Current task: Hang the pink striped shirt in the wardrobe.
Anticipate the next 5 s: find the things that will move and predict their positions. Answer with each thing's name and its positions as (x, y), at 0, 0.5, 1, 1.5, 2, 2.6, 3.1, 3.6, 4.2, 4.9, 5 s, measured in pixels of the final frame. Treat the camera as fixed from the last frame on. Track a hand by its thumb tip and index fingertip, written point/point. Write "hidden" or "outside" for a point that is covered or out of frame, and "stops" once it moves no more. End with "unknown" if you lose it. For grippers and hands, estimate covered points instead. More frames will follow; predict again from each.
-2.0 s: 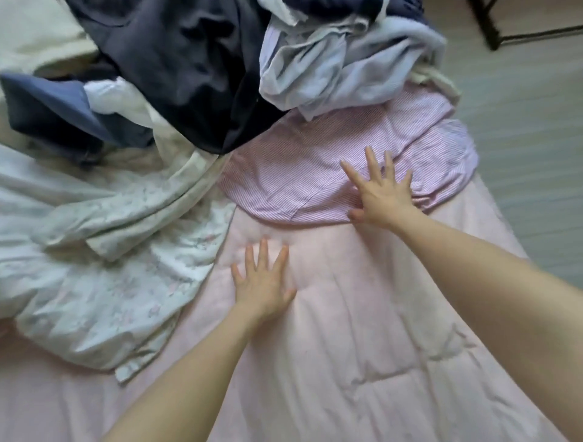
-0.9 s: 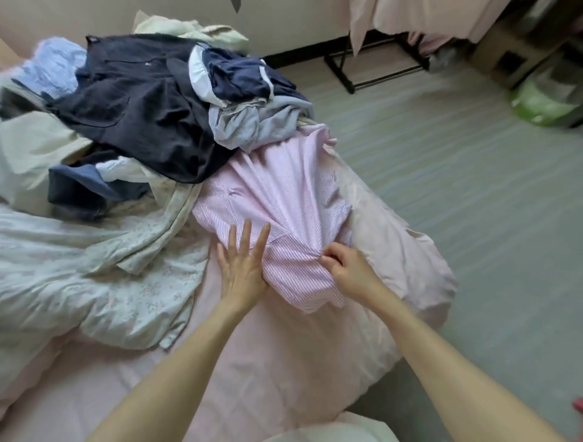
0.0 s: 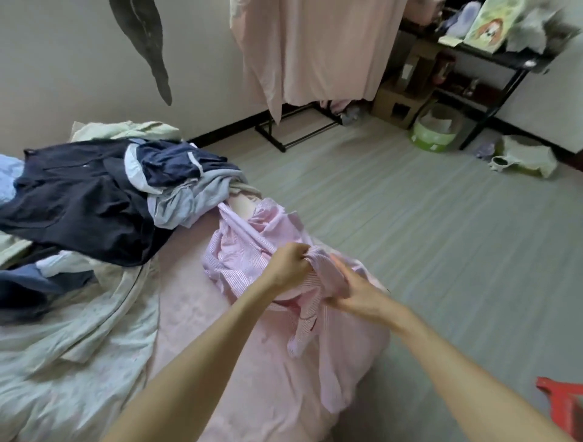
pink striped shirt: (282, 287) (346, 253) (500, 258) outside outside hidden hidden hidden hidden hidden hidden
left hand: (307, 260)/(307, 271) (317, 229)/(323, 226) (564, 83)/outside outside outside unknown
right hand: (323, 296)/(323, 258) (454, 229)/(438, 209) outside outside outside unknown

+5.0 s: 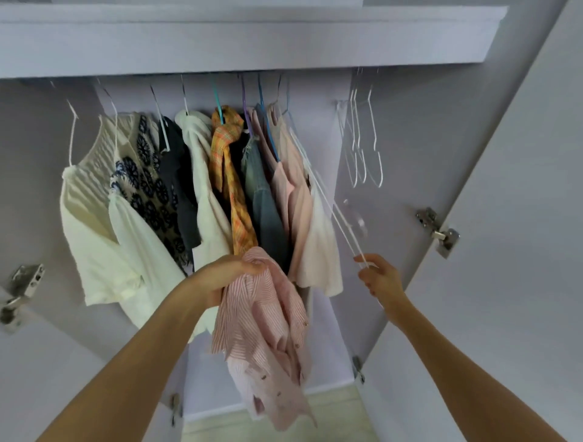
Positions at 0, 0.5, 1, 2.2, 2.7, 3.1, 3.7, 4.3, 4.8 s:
pink striped shirt: (264, 333) (266, 371) (244, 370) (171, 403) (155, 388) (177, 373) (182, 367) (152, 373) (151, 380)
white wire hanger: (339, 214) (371, 273) (341, 321) (220, 244) (158, 202) (153, 273) (178, 268) (125, 237) (142, 265)
left hand: (266, 268)/(271, 274) (258, 284)/(262, 281) (222, 285)/(228, 280) (158, 254)/(158, 259) (62, 260)/(78, 279) (65, 305)/(83, 284) (78, 265)/(74, 249) outside (47, 273)/(25, 271)
right hand: (362, 274)/(354, 264) (369, 273)/(386, 294) (377, 283)/(383, 323) (246, 303)/(239, 290) (191, 295)/(192, 297) (254, 249)/(257, 235) (269, 260)/(268, 243) (209, 280)/(212, 275) (183, 260)/(179, 258)

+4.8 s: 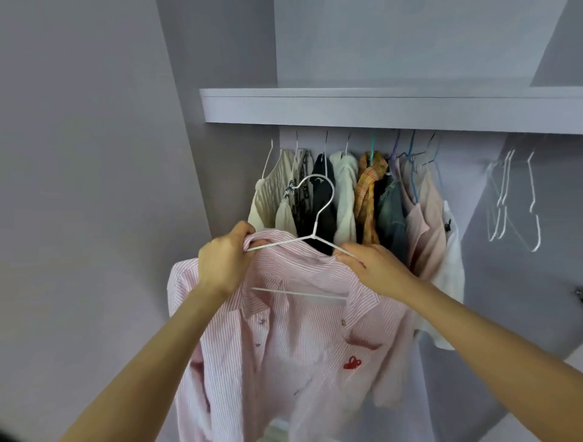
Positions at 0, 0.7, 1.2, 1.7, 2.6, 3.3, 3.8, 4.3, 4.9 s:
pink striped shirt: (296, 333) (335, 364) (300, 354) (300, 353) (296, 325) (435, 439) outside (504, 349) (457, 268)
white wire hanger: (310, 251) (311, 278) (316, 277) (314, 282) (281, 249) (448, 343) (570, 339) (503, 247) (484, 160)
left hand: (261, 237)/(250, 233) (275, 291)/(268, 254) (279, 263)/(274, 261) (263, 280)/(277, 260) (247, 241)/(241, 232) (394, 344)/(398, 322) (433, 306)/(438, 288) (432, 235)/(452, 225) (394, 226)/(406, 228)
right hand: (337, 256)/(331, 254) (356, 283)/(339, 269) (388, 298)/(384, 283) (384, 255)/(374, 245) (414, 296)/(409, 304) (514, 402)/(521, 427) outside (526, 308)/(528, 322) (480, 207)/(471, 215)

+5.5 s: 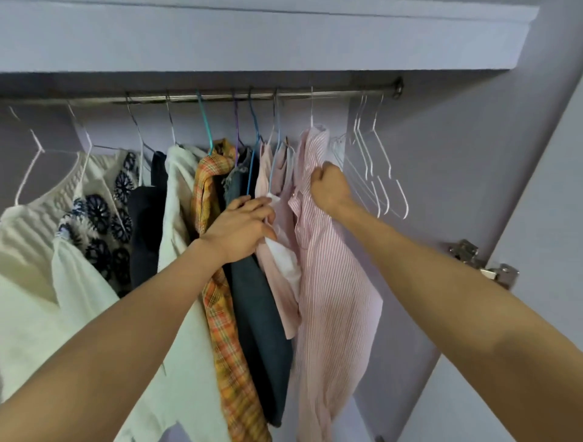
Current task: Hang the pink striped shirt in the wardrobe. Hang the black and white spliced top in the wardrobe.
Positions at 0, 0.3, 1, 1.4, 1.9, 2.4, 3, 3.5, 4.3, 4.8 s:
left hand: (264, 234)/(282, 234) (266, 234)/(287, 236) (285, 311)/(287, 292) outside/(201, 431) unknown
right hand: (317, 168)/(315, 181) (321, 165)/(320, 171) (346, 257)/(347, 214) (275, 432)/(262, 431) unknown

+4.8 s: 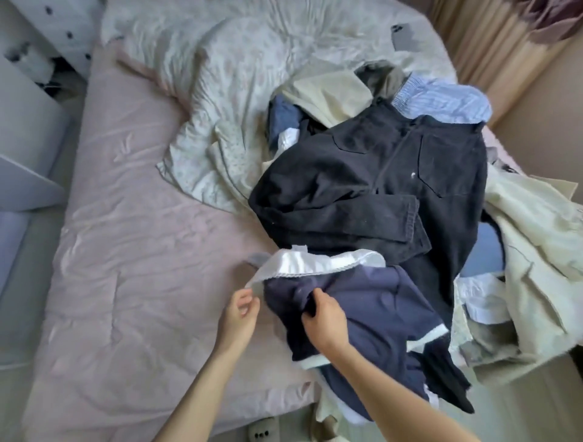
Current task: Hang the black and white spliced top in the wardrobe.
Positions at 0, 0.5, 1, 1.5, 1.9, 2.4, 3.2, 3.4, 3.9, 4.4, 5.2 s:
dark top with white collar: (355, 314) (241, 299) outside hidden hidden hidden outside outside outside outside outside
left hand: (256, 299)/(252, 289) (163, 243)/(169, 252) outside unknown
right hand: (311, 307)/(311, 301) (217, 260)/(223, 261) (34, 69)/outside unknown

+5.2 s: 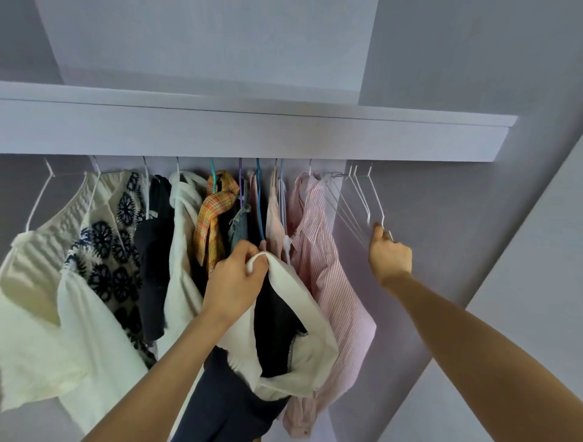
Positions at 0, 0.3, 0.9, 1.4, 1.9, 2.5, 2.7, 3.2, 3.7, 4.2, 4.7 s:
dark top with white collar: (260, 355) (271, 351) (279, 366) (308, 413) (318, 440) outside outside outside outside outside outside
white wire hanger: (357, 208) (357, 208) (364, 228) (377, 306) (410, 390) outside outside outside (281, 356) (234, 376) (251, 365)
left hand: (262, 253)/(256, 264) (273, 252)/(265, 262) (273, 266)/(272, 262) (288, 326)/(290, 321) (274, 372)/(278, 368) (234, 409)/(232, 402) (229, 425)/(241, 429) (234, 424)/(252, 425) (223, 398)/(225, 410) (82, 393)/(94, 389) (100, 397)/(73, 414)
right hand: (385, 246)/(381, 224) (381, 240)/(376, 215) (394, 271)/(387, 254) (375, 357)/(378, 366) (405, 420)/outside (445, 435)/outside (435, 428)/outside (350, 381)/(344, 424) (337, 347)/(328, 369) (307, 328)/(292, 334) (315, 319)/(306, 319)

